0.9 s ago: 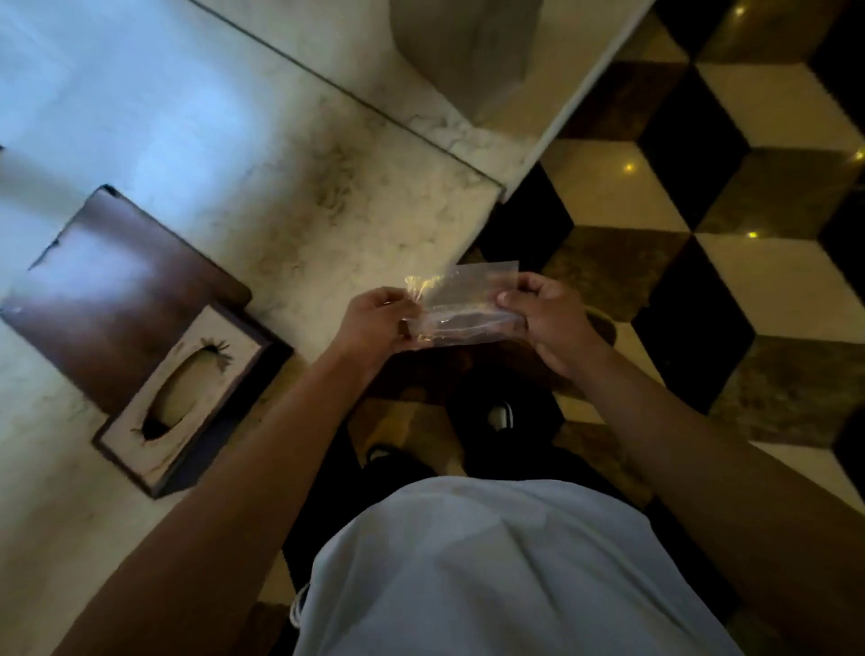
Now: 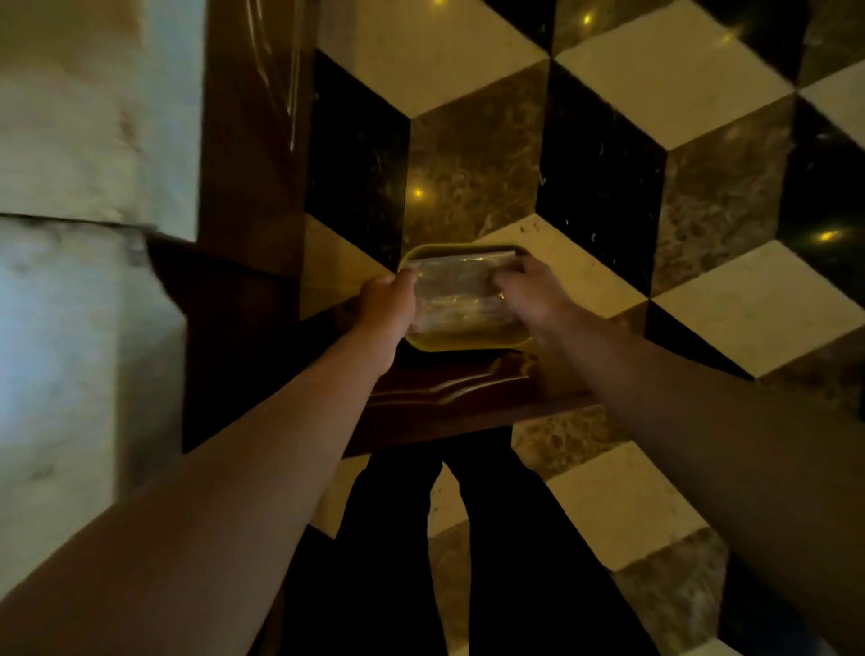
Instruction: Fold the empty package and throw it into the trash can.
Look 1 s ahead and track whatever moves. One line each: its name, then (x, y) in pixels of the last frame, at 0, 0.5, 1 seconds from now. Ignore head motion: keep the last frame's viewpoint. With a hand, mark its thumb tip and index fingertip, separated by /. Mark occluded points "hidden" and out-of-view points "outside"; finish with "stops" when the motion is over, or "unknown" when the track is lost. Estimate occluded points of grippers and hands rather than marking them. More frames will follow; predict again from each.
clear plastic package: (459, 288) (459, 296) (461, 308)
left hand: (409, 271)/(421, 286) (438, 279)/(433, 290) (435, 297)/(431, 304)
right hand: (484, 276)/(485, 270) (474, 289)/(475, 288) (481, 299)/(480, 303)

